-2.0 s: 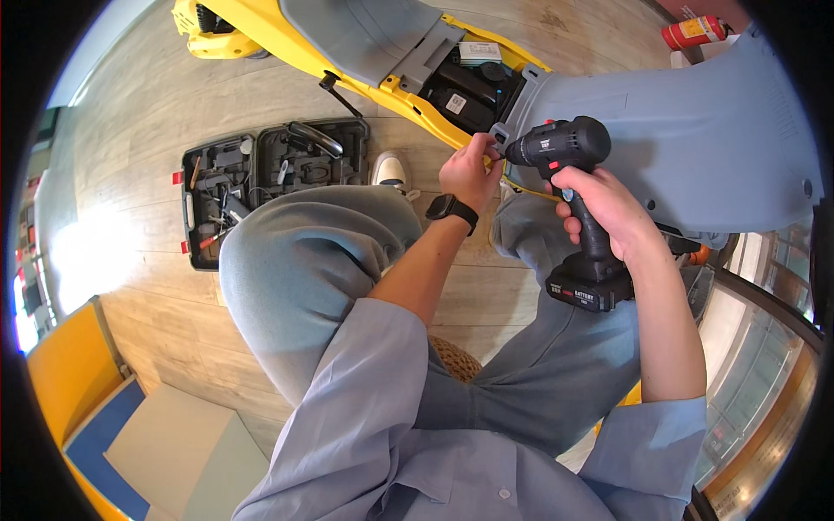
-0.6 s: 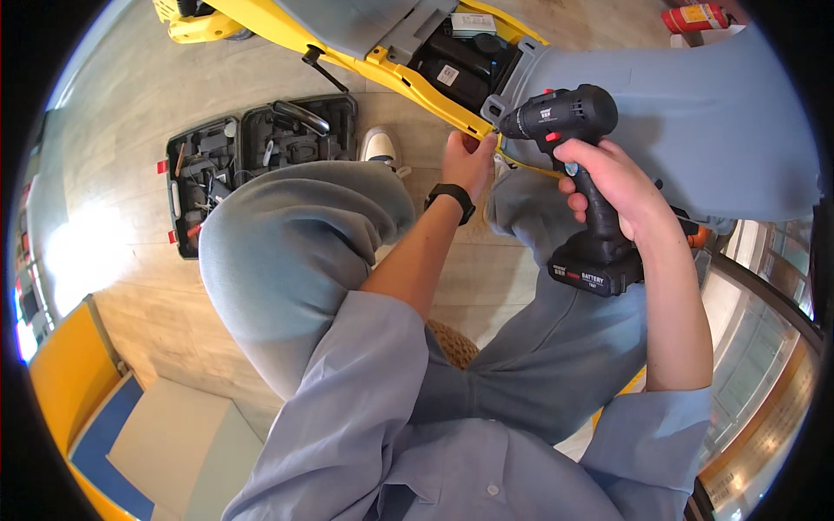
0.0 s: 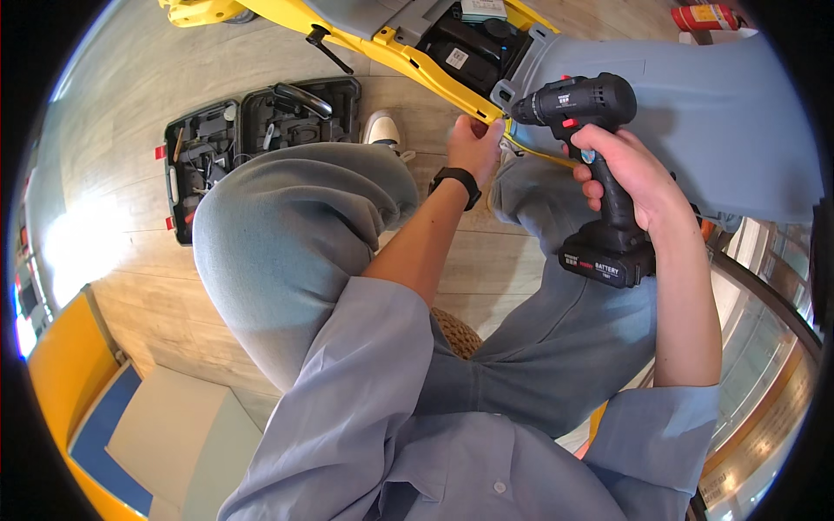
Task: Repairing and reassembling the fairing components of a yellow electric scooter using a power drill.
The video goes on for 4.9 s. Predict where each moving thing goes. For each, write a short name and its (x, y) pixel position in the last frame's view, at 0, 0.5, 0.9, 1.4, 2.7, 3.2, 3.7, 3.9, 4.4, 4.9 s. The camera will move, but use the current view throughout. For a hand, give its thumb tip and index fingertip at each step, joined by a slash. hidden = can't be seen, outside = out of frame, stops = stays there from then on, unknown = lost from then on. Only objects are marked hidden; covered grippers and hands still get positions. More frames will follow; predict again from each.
black cordless power drill: (603, 169) (602, 168) (600, 166) (598, 163) (598, 163) (618, 153) (623, 163) (637, 162) (635, 161) (714, 372)
left hand: (499, 120)/(491, 126) (500, 122)/(491, 127) (500, 124)/(492, 127) (502, 125)/(494, 125) (502, 125)/(492, 128) (483, 125)/(480, 104) (468, 124)/(475, 102) (470, 121)/(476, 99) (466, 120)/(472, 97) (466, 122)/(464, 93)
right hand: (577, 138)/(577, 151) (574, 141)/(577, 150) (569, 139)/(572, 147) (566, 136)/(570, 145) (566, 134)/(568, 143) (599, 109)/(586, 121) (615, 119)/(600, 129) (630, 117)/(612, 129) (634, 117)/(613, 126) (717, 406)/(691, 353)

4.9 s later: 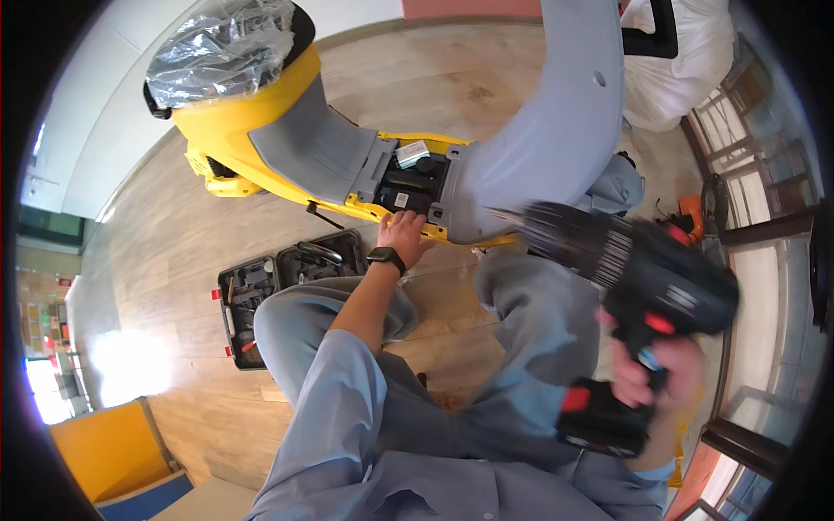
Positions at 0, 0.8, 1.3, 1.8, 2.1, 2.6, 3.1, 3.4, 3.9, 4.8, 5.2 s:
black cordless power drill: (639, 319) hidden hidden hidden hidden (581, 393) (558, 411) (554, 404) (563, 417) hidden hidden
left hand: (430, 243)/(422, 222) (441, 252)/(431, 231) (444, 257)/(430, 236) (445, 253)/(435, 230) (441, 247)/(430, 221) (425, 258)/(405, 265) (418, 310)/(419, 299) (461, 318)/(453, 325) (585, 340)/(569, 330) (590, 317)/(570, 304) (574, 320)/(558, 308)
right hand: (660, 346)/(607, 319) (625, 356)/(639, 348) (565, 369)/(581, 365) (545, 373)/(562, 367) (569, 366)/(588, 359) (562, 394)/(587, 394) (533, 407)/(554, 411) (533, 402)/(548, 405) (575, 386)/(572, 386) (628, 301)/(630, 293) (631, 297)/(629, 285)

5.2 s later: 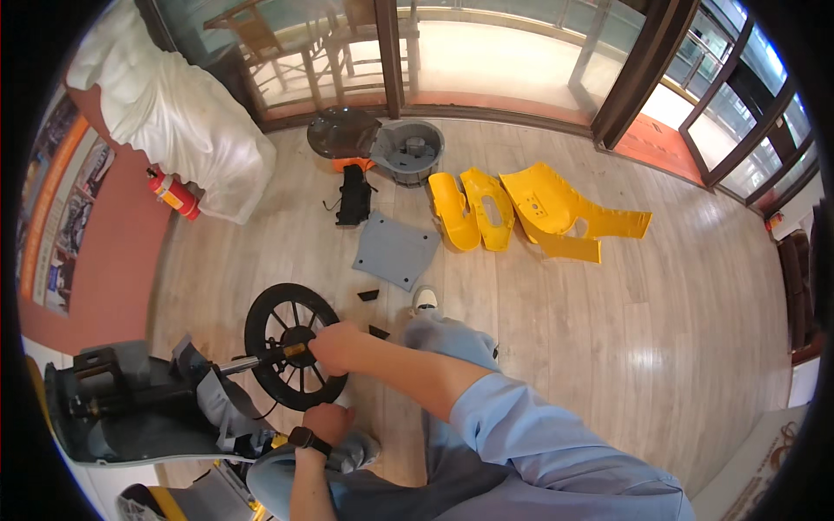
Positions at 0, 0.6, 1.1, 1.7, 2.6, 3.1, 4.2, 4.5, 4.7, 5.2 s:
yellow handlebar cover with oval opening: (489, 208) (489, 208) (489, 208) (489, 208) (489, 239) (499, 243) (319, 443) (269, 403) (270, 408) (273, 411)
left hand: (351, 413)/(339, 422) (361, 407)/(357, 412) (342, 432)/(339, 437) (334, 448)/(323, 450) (333, 443)/(320, 447) (325, 413)/(315, 419) (219, 473)/(226, 470) (241, 454)/(242, 411) (262, 442)/(254, 407) (277, 435)/(269, 417)
right hand: (332, 363)/(326, 354) (333, 367)/(326, 342) (450, 253)/(448, 260) (479, 243)/(484, 254) (487, 282)/(492, 276) (589, 164)/(581, 173) (375, 303)/(365, 303) (389, 334)/(379, 339) (403, 367)/(403, 372) (403, 381)/(407, 375)

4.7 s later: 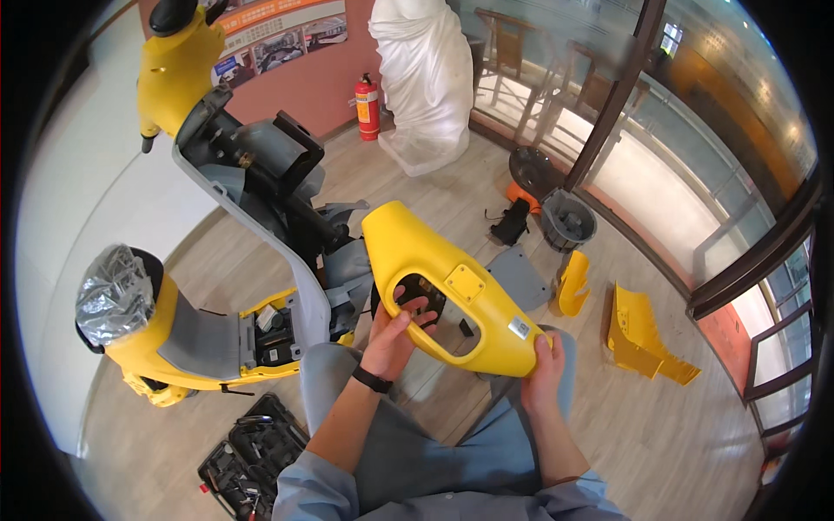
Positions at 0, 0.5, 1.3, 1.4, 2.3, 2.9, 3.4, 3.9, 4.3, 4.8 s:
yellow handlebar cover with oval opening: (447, 293) (451, 292) (490, 370) (488, 369) (429, 324) (435, 328) (421, 332) (451, 318) (448, 332) (440, 363)
yellow curved front fender: (571, 284) (571, 284) (571, 284) (571, 284) (571, 284) (571, 284) (571, 284) (591, 302) (608, 262) (547, 199)
left hand: (404, 315)/(404, 290) (408, 321)/(402, 307) (411, 381)/(459, 390) (409, 389)/(457, 390) (435, 375)/(453, 332) (363, 351)/(397, 336) (346, 365)/(387, 356) (362, 365)/(405, 356) (440, 367)/(448, 347) (487, 368)/(478, 358)
right hand: (543, 335)/(536, 340) (532, 347)/(532, 346) (492, 313)/(483, 319) (490, 305)/(478, 311) (493, 296)/(484, 313) (525, 286)/(514, 290) (549, 331)/(549, 328) (614, 311)/(618, 305) (641, 306)/(635, 298) (580, 258)/(571, 253)

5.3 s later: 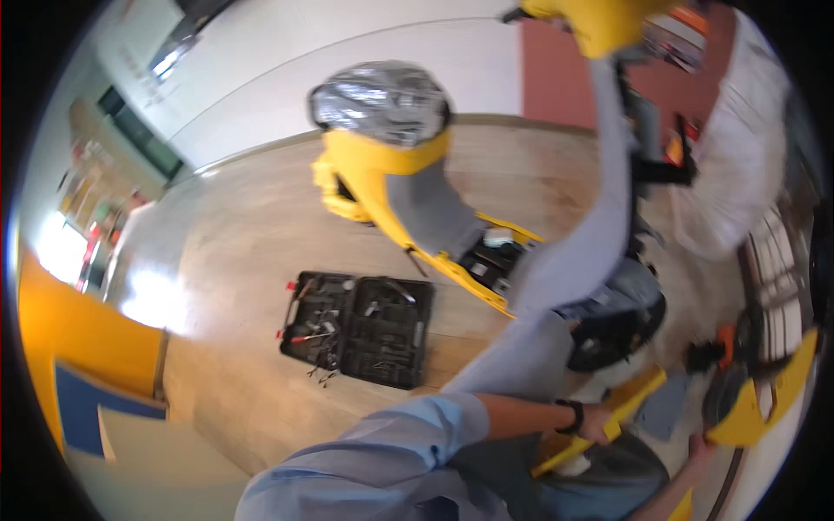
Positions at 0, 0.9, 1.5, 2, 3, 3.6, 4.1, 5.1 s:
yellow handlebar cover with oval opening: (606, 419) (540, 416) (519, 410) (525, 398) (510, 395) (585, 411) (696, 405) (704, 374)
yellow curved front fender: (766, 397) (683, 346) (678, 352) (678, 348) (719, 344) (594, 501) (586, 487) hidden
left hand: (601, 446)/(610, 430) (518, 425)/(517, 415) (498, 410)/(501, 406) (503, 420)/(503, 409) (506, 417)/(499, 407) (578, 405)/(575, 402) (669, 383)/(671, 383) (641, 442)/(651, 436)
right hand: (717, 425)/(717, 427) (711, 401)/(705, 394) (714, 392)/(705, 387) (714, 389)/(706, 385) (709, 418)/(708, 406) outside/(558, 517) (549, 499)/(545, 497) (708, 369)/(685, 350)

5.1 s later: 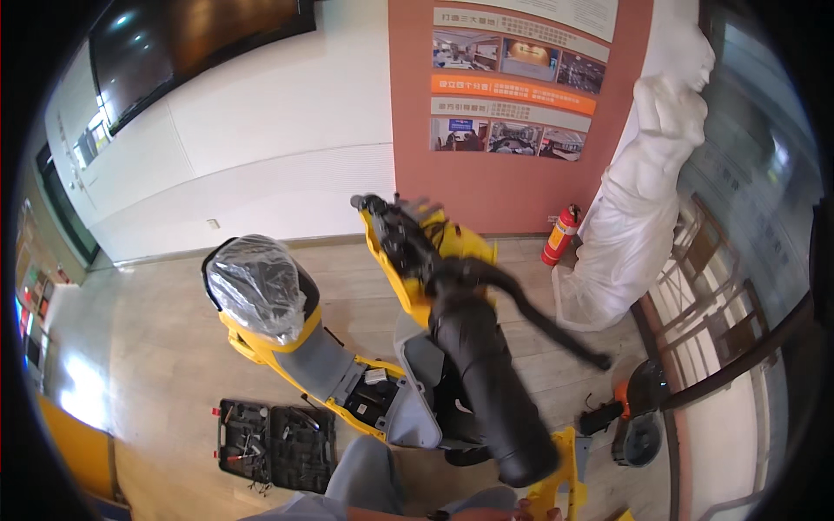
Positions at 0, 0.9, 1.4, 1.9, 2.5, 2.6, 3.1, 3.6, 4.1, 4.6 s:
yellow handlebar cover with oval opening: (556, 485) (722, 308) (441, 238) (590, 209) (613, 218) (614, 216) (580, 234) (516, 195) (475, 243) (463, 235)
black instrument display unit: hidden (430, 243) (433, 248) (437, 252) (454, 234) (460, 222) (417, 208) (433, 223) (455, 215) (482, 205)
left hand: outside (387, 440)/(371, 453) (373, 314)/(374, 310) (398, 271)/(409, 258) (430, 199)/(447, 202) (441, 183)/(456, 193) (406, 171)/(424, 182) (434, 175)/(447, 183) (461, 171)/(473, 180) (395, 174)/(427, 183)
right hand: (551, 488)/(534, 472) (729, 272)/(685, 264) (470, 187)/(465, 193) (594, 188)/(551, 205) (621, 200)/(572, 231) (626, 202)/(576, 223) (622, 192)/(616, 176) (564, 152)/(547, 150) (519, 209)/(506, 202) (502, 204)/(491, 212)

